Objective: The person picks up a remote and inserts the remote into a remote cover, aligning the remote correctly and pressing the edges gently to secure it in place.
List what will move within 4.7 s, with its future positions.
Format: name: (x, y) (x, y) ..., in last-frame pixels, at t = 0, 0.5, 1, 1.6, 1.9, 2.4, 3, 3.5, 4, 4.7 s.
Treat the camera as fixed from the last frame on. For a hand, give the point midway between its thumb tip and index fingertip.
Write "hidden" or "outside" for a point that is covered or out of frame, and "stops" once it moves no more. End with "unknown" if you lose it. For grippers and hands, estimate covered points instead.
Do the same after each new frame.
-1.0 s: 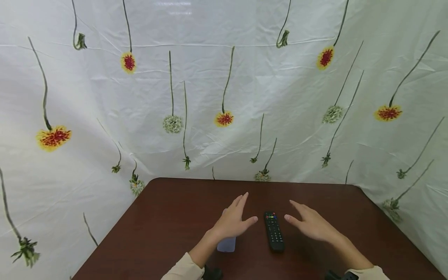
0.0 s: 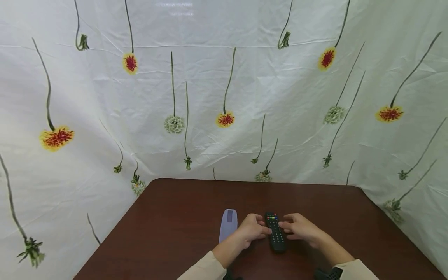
black remote control: (275, 232) (275, 229) (277, 228) (278, 225) (277, 220) (270, 210) (259, 201) (255, 197) stops
left hand: (259, 224) (262, 224) (263, 222) (264, 219) (263, 213) (256, 205) (245, 194) (241, 190) stops
right hand: (271, 220) (269, 223) (270, 221) (271, 217) (270, 212) (263, 202) (253, 191) (249, 187) stops

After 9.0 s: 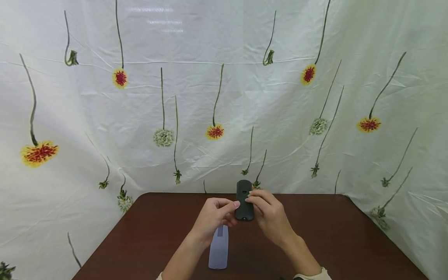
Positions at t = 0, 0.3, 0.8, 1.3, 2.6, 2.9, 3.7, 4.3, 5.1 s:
left hand: (232, 206) (232, 206) (232, 205) (232, 205) (234, 207) (234, 207) (230, 204) (214, 203) (206, 218)
right hand: (240, 202) (240, 201) (240, 201) (242, 199) (240, 202) (240, 202) (238, 201) (239, 202) (229, 206)

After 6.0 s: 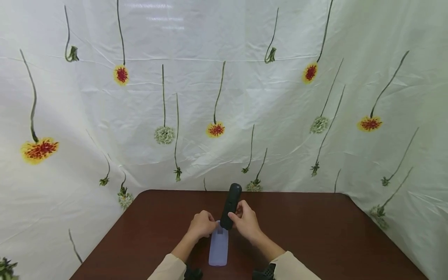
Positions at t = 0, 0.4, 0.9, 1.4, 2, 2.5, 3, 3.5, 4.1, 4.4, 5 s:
black remote control: (231, 206) (230, 208) (229, 210) (229, 213) (230, 214) (234, 211) (239, 198) (245, 187) (252, 179) (252, 178) (251, 170)
translucent lavender remote cover: (219, 243) (219, 243) (219, 243) (218, 243) (219, 243) (220, 238) (224, 224) (230, 219) (236, 210) (235, 208) (237, 205)
left hand: (207, 224) (209, 223) (208, 222) (207, 222) (207, 222) (210, 217) (215, 206) (220, 199) (227, 193) (227, 191) (228, 183)
right hand: (223, 211) (221, 213) (219, 215) (217, 217) (218, 217) (222, 211) (226, 201) (231, 192) (236, 185) (236, 185) (234, 195)

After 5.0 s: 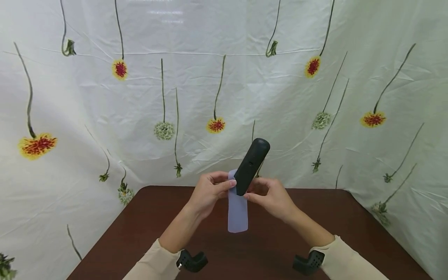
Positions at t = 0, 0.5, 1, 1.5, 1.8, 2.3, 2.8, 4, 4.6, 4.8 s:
black remote control: (251, 167) (254, 167) (251, 166) (253, 165) (255, 169) (251, 168) (254, 172) (248, 178) (243, 173) (243, 172)
translucent lavender remote cover: (237, 202) (237, 205) (240, 203) (239, 201) (242, 204) (239, 203) (240, 205) (237, 214) stops
right hand: (234, 192) (233, 194) (239, 191) (240, 194) (241, 193) (238, 179) (241, 181) (236, 188) (237, 197) (235, 202)

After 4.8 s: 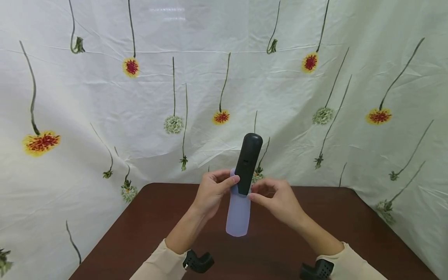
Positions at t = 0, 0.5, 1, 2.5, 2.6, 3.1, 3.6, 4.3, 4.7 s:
black remote control: (247, 164) (250, 166) (246, 165) (249, 167) (248, 168) (247, 172) (250, 173) stops
translucent lavender remote cover: (239, 203) (240, 200) (238, 202) (245, 205) (245, 205) (245, 205) (248, 206) (248, 205) (247, 201)
right hand: (240, 193) (240, 192) (236, 193) (245, 174) (245, 175) (244, 178) (243, 173) (243, 174) (242, 180)

